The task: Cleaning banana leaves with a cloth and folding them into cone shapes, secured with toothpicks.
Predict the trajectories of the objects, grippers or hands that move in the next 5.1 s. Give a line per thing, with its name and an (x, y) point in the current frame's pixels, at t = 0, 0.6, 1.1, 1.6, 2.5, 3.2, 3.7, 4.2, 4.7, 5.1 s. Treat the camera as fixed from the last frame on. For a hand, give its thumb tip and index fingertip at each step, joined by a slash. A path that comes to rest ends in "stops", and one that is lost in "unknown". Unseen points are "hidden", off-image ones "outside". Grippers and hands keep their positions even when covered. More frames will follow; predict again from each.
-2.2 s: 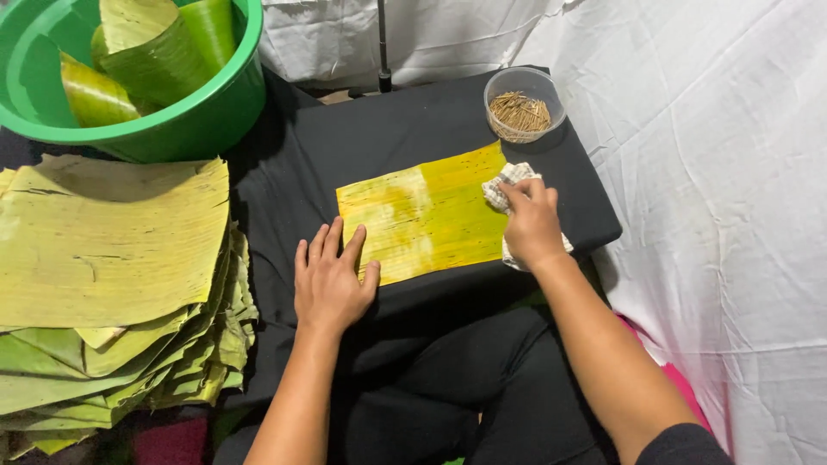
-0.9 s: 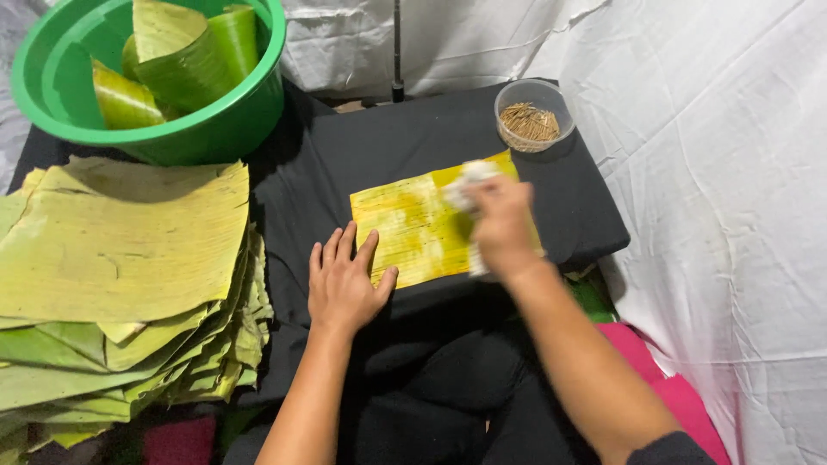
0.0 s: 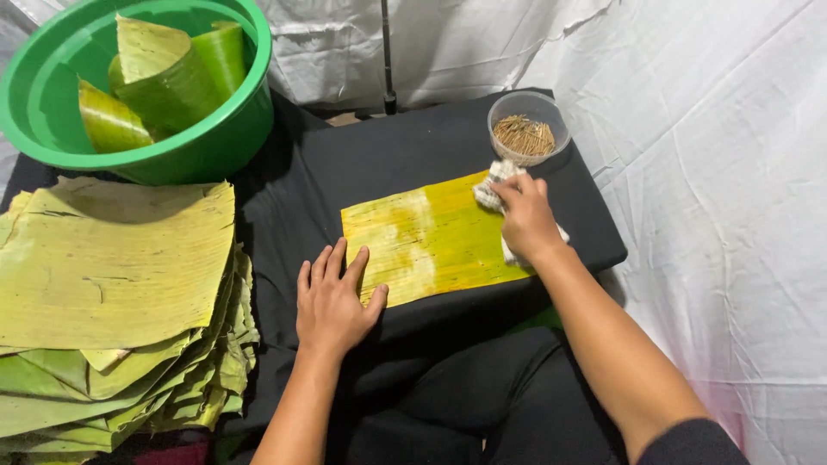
white checkered cloth: (501, 191) (583, 206) (591, 235) stops
yellow banana leaf: (438, 238) (436, 238) (433, 236) (414, 198) (426, 241) (437, 241) (454, 348) (466, 370) (463, 320) (428, 246)
left hand: (382, 287)/(364, 251) (374, 282)/(359, 251) (355, 226)/(339, 200) (317, 181)/(316, 172) (356, 278)/(331, 268) (354, 293)/(354, 277) (389, 232)/(397, 234) (463, 241)/(460, 286) (431, 382)/(432, 338) (405, 288)/(414, 268)
right hand: (509, 205)/(490, 190) (543, 204)/(548, 193) (459, 193)/(456, 168) (498, 134)/(491, 138) (500, 244)/(512, 238) (488, 192)/(497, 176) (437, 313)/(446, 311) (465, 348)/(437, 328) (467, 252)/(453, 221) (467, 267)/(458, 259)

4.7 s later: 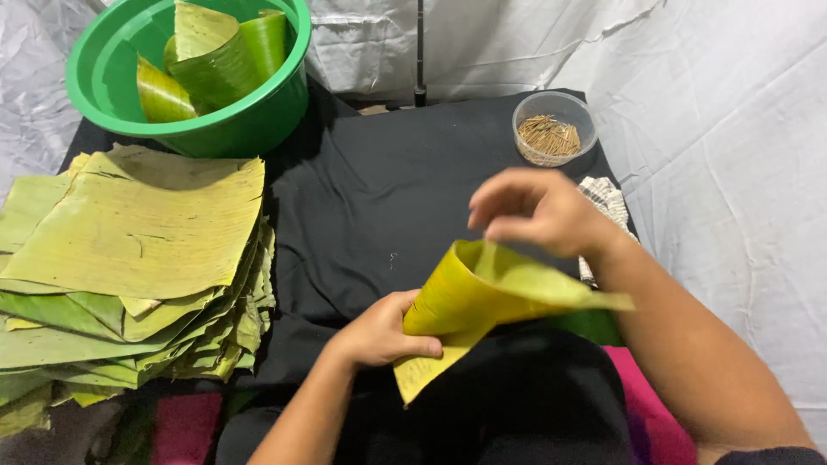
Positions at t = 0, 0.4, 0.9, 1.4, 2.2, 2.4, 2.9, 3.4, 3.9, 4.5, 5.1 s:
yellow banana leaf: (478, 304) (450, 233) (467, 230) (465, 232) (462, 230) (469, 217) (498, 100) (499, 72) (499, 71) (504, 73) (508, 70)
left hand: (443, 359)/(447, 320) (425, 269)/(435, 254) (456, 283)/(430, 237) (460, 289)/(440, 242) (443, 270)/(463, 260) (454, 258)/(471, 252) (479, 144)/(491, 143) (483, 104)/(495, 114) (482, 105)/(496, 115) (488, 110)/(497, 110) (494, 113)/(501, 108)
right hand: (486, 238)/(476, 208) (485, 257)/(477, 250) (474, 275)/(469, 264) (457, 292)/(490, 243) (459, 281)/(474, 255) (468, 268)/(483, 243) (500, 154)/(515, 135) (563, 137)/(557, 145) (568, 132)/(558, 140) (530, 116)/(524, 119) (527, 115)/(521, 120)

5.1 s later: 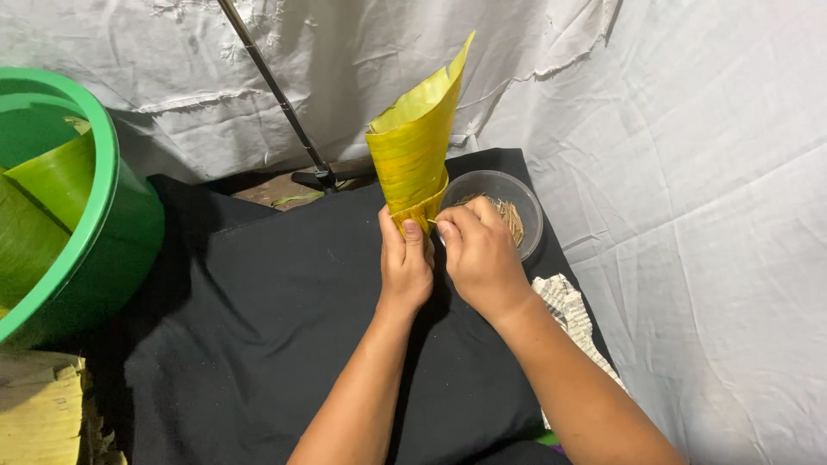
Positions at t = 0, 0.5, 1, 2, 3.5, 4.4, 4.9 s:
yellow banana leaf: (413, 158) (423, 153) (429, 151) (433, 162) (429, 162) (442, 180) (270, 396)
left hand: (402, 220)/(415, 201) (409, 224)/(412, 195) (410, 227)/(415, 195) (408, 227)/(434, 208) (420, 229)/(434, 197) (431, 256)/(435, 213) (303, 464)/(296, 396)
right hand: (445, 222)/(439, 222) (443, 226)/(442, 229) (436, 229)/(439, 233) (443, 235)/(440, 236) (452, 231)/(457, 226) (451, 238)/(460, 201) (326, 439)/(326, 369)

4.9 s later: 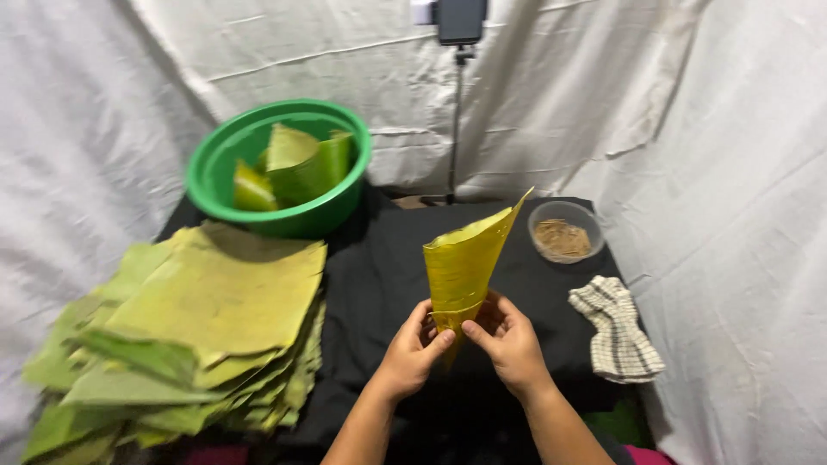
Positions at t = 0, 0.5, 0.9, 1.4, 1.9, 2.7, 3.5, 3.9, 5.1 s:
white checkered cloth: (616, 329) (616, 329) (616, 329) (616, 329) (616, 329) (616, 329) (616, 329) (616, 329) (595, 327)
yellow banana leaf: (461, 271) (343, 214) (265, 107) (298, 117) (313, 129) (297, 140) stops
pale green banana leaf with slits: (222, 294) (222, 294) (222, 294) (222, 294) (222, 294) (222, 294) (246, 278) (260, 279) (465, 329)
left hand: (451, 336)/(450, 302) (346, 270)/(338, 255) (279, 145)/(260, 130) (312, 150)/(265, 110) (308, 147)/(306, 153) (179, 267)/(168, 261) (175, 291)/(154, 289) (164, 291)/(158, 295) (380, 309)/(368, 304)
right hand: (466, 328)/(470, 293) (347, 276)/(363, 229) (289, 158)/(292, 114) (318, 155)/(326, 108) (324, 151)/(320, 134) (327, 261)/(346, 248) (328, 290)/(342, 271) (350, 277)/(358, 258) (572, 321)/(587, 300)

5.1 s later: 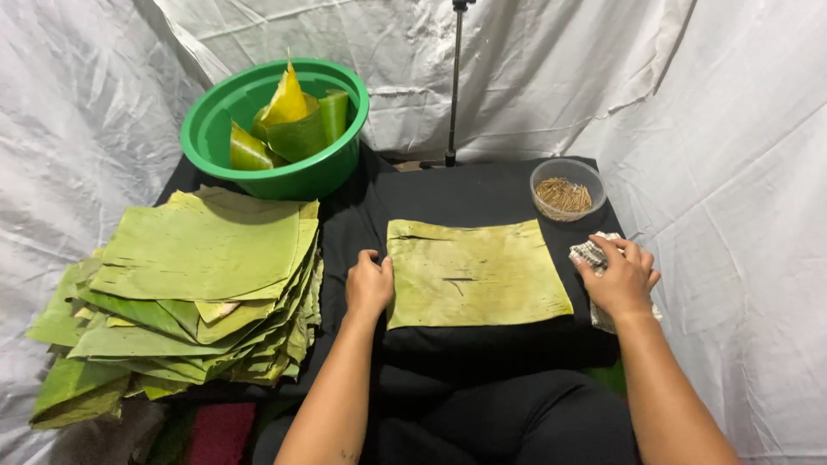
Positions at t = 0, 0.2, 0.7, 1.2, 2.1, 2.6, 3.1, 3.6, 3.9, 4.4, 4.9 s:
white checkered cloth: (600, 264) (600, 256) (603, 230) (412, 258) (408, 254) (517, 245) (419, 226) (482, 228) (527, 231) (424, 254) (542, 250)
left hand: (387, 262)/(374, 259) (390, 258)/(386, 270) (388, 257)/(382, 276) (386, 267)/(387, 269) (388, 267)/(387, 273) stops
right hand: (578, 260)/(591, 239) (587, 266)/(593, 245) (618, 236)/(622, 207) (405, 273)/(405, 258) (413, 265)/(409, 252) (514, 257)/(513, 243) (423, 236)/(416, 223) (478, 240)/(476, 222) (524, 236)/(524, 222) (420, 269)/(415, 259) (539, 259)/(539, 246)

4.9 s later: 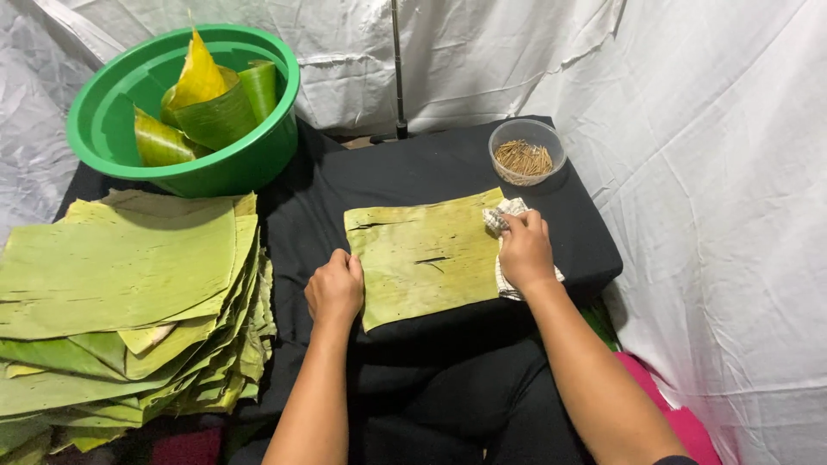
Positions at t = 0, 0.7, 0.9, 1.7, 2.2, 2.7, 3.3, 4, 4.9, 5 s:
white checkered cloth: (507, 226) (398, 251) (468, 235) (389, 268) (499, 243) (379, 226) (474, 202) (472, 254) (423, 244) (451, 237)
pale green banana leaf with slits: (442, 257) (451, 247) (437, 254) (445, 247) (433, 254) (455, 247) (435, 255) (438, 259) (460, 243) (428, 254)
right hand: (505, 235)/(502, 221) (400, 269)/(394, 253) (465, 247)/(464, 232) (394, 278)/(386, 266) (504, 228)/(504, 217) (380, 230)/(375, 219) (475, 208)/(468, 199) (475, 263)/(470, 250) (425, 255)/(419, 246) (443, 248)/(450, 236)

